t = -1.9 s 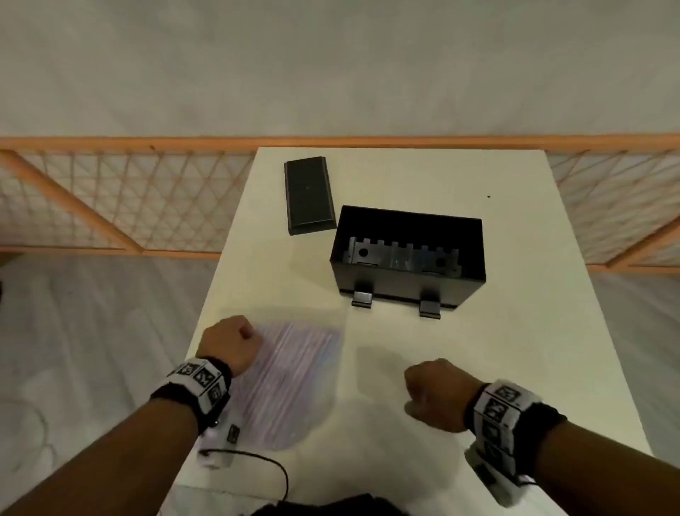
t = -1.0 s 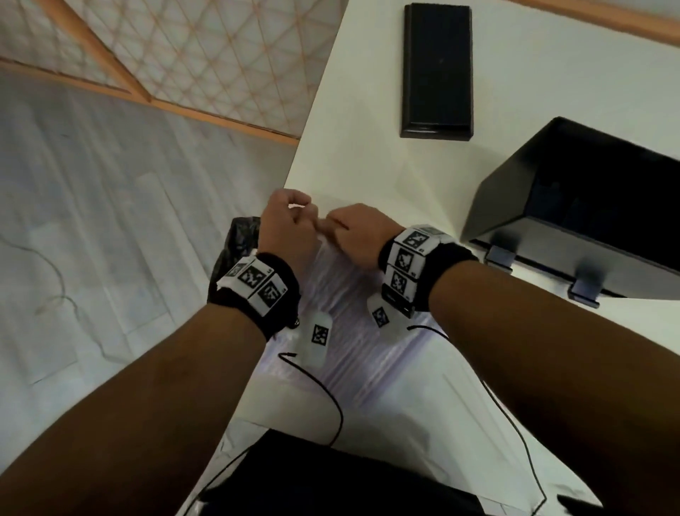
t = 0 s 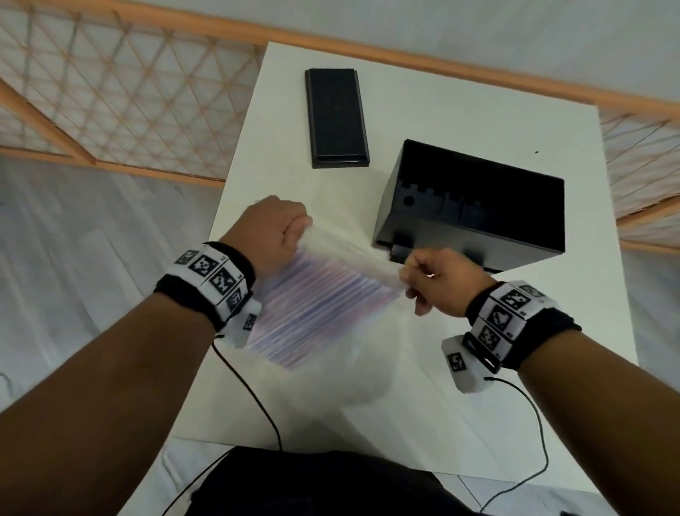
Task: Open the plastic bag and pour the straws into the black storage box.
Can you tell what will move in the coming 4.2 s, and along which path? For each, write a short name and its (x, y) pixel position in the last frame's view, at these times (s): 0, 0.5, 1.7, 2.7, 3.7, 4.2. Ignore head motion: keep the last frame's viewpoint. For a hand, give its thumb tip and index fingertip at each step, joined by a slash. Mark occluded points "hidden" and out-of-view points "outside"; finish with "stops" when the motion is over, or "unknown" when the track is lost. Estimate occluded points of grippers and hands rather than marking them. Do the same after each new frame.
clear plastic bag: (322, 293) (332, 207) (503, 73) (479, 150) (526, 149) (611, 114)
bunch of pink and blue straws: (317, 305) (334, 200) (477, 88) (456, 166) (482, 172) (507, 181)
left hand: (302, 215)/(292, 238) (249, 144)/(261, 160) (501, 123)/(423, 81) (435, 219)/(441, 187) (500, 175)/(468, 95) outside/(534, 45)
right hand: (402, 268)/(411, 282) (396, 187)/(398, 208) (533, 62)/(520, 78) (467, 225)/(484, 192) (532, 219)/(562, 130) (590, 114)/(584, 108)

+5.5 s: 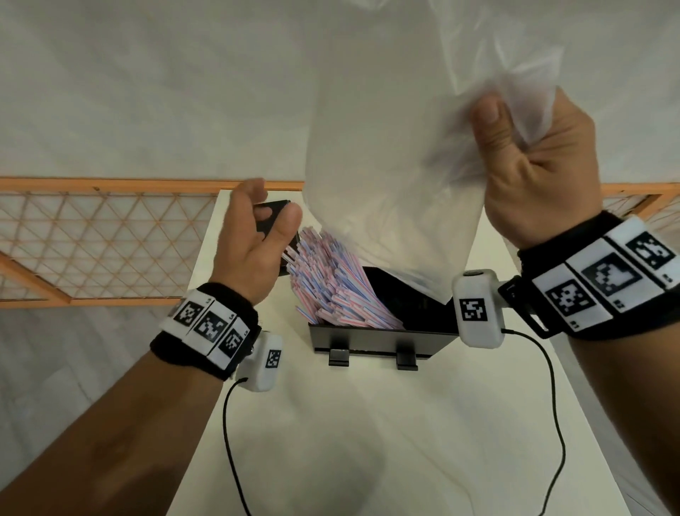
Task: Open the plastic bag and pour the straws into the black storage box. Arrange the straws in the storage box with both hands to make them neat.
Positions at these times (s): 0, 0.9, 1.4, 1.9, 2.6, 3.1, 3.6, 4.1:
clear plastic bag: (404, 149) (367, 241) (242, 254) (209, 347) stops
left hand: (297, 208)/(267, 183) (396, 292)/(336, 167) (236, 255)/(218, 256) (316, 348)/(286, 312) (343, 328)/(322, 364) (335, 309)/(332, 341) (344, 315)/(296, 302) (356, 330)/(318, 300)
right hand: (484, 94)/(476, 85) (372, 250)/(373, 254) (397, 328)/(399, 320) (410, 347)/(405, 344) (365, 348)/(385, 361) (369, 338)/(398, 357) (365, 360)/(394, 366) (367, 370)/(370, 356)

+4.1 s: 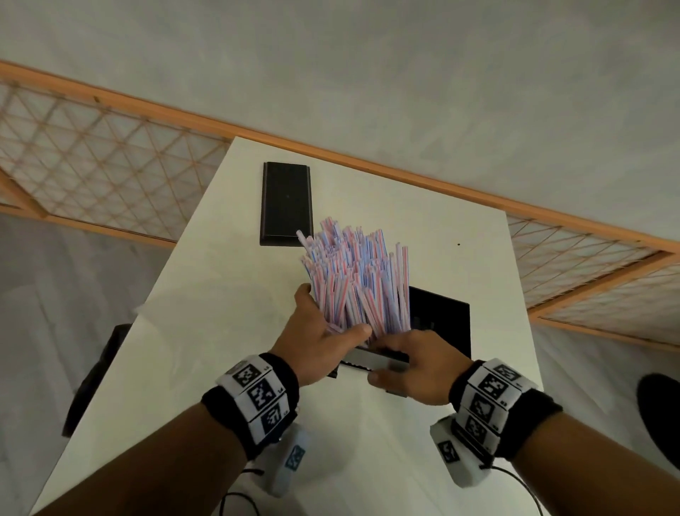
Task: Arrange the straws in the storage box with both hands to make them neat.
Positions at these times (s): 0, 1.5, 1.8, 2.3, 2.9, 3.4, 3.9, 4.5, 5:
left hand: (363, 327)/(327, 284) (356, 328)/(327, 300) (357, 329)/(327, 300) (355, 329)/(326, 303) (352, 326)/(328, 300) (351, 328)/(327, 303) (363, 310)/(332, 292) (377, 325)/(315, 283) (369, 326)/(317, 288)
right hand: (367, 373)/(370, 356) (373, 338)/(408, 363) (378, 333)/(378, 332) (382, 370)/(400, 383) (375, 356)/(388, 350) (367, 360)/(381, 358) (362, 338)/(372, 334) (384, 368)/(405, 353) (370, 378)/(383, 376)

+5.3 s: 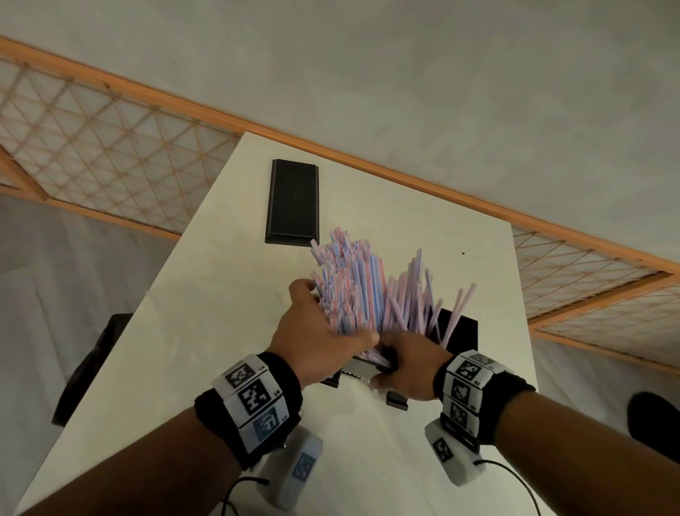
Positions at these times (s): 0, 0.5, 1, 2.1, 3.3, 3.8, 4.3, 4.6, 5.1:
left hand: (375, 336)/(325, 288) (385, 339)/(331, 287) (387, 338)/(331, 288) (378, 319)/(321, 272) (384, 310)/(330, 276) (380, 305)/(326, 275) (394, 314)/(332, 278) (389, 313)/(321, 274) (385, 307)/(328, 280)
right hand: (371, 383)/(378, 364) (373, 379)/(366, 351) (352, 368)/(367, 352) (379, 379)/(420, 380) (364, 383)/(389, 360) (369, 383)/(390, 375) (363, 376)/(363, 340) (361, 366)/(372, 334) (382, 386)/(394, 373)

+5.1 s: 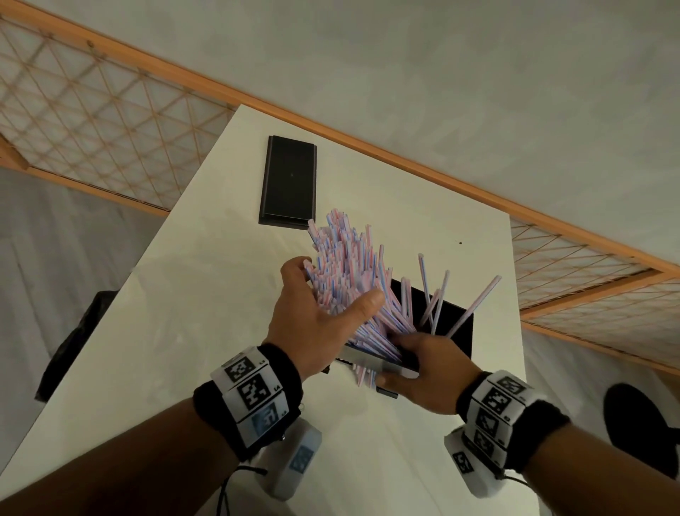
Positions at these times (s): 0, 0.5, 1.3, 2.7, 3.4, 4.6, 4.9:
bunch of pink and blue straws: (354, 281) (350, 277) (356, 281) (356, 276) (360, 289) (360, 290) (366, 301)
left hand: (383, 295)/(324, 264) (380, 303)/(328, 268) (373, 311)/(325, 271) (384, 298)/(325, 262) (377, 306)/(325, 269) (388, 322)/(331, 274) (369, 222)/(301, 166)
right hand: (375, 375)/(387, 361) (355, 369)/(375, 339) (378, 367)/(390, 325) (343, 362)/(354, 310) (395, 352)/(437, 362) (413, 330)/(434, 313) (413, 316)/(411, 316)

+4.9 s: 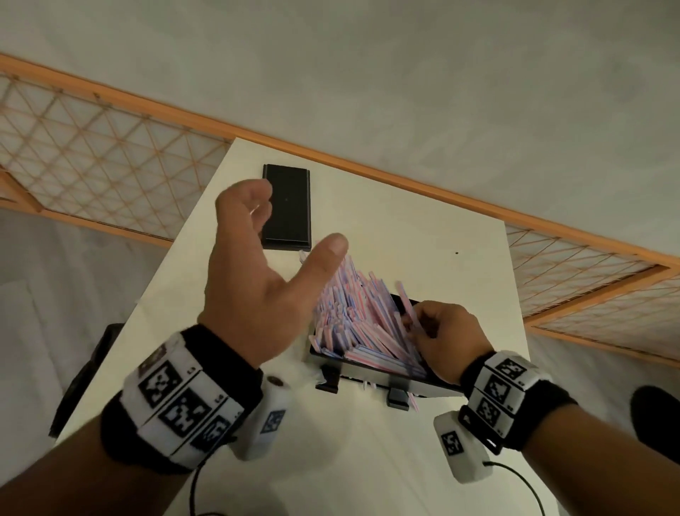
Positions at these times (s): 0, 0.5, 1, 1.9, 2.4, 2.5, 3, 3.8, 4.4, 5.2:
bunch of pink and blue straws: (361, 317) (405, 347) (410, 338) (357, 314) (350, 308) (348, 306) (352, 308) (358, 308) stops
left hand: (343, 244)/(281, 196) (436, 295)/(442, 273) (419, 298)/(413, 293) (392, 181)/(364, 164) (280, 250)/(315, 272) (282, 250)/(319, 271) (304, 264)/(343, 262) (332, 287)/(332, 283) (332, 281)/(332, 276) (331, 273)/(331, 272)
right hand: (409, 329)/(406, 329) (409, 391)/(407, 363) (471, 345)/(467, 331) (406, 336)/(411, 313) (394, 365)/(377, 333) (388, 350)/(372, 325) (407, 348)/(432, 331) (394, 413)/(392, 371) (395, 414)/(385, 366) (380, 359)/(392, 340)

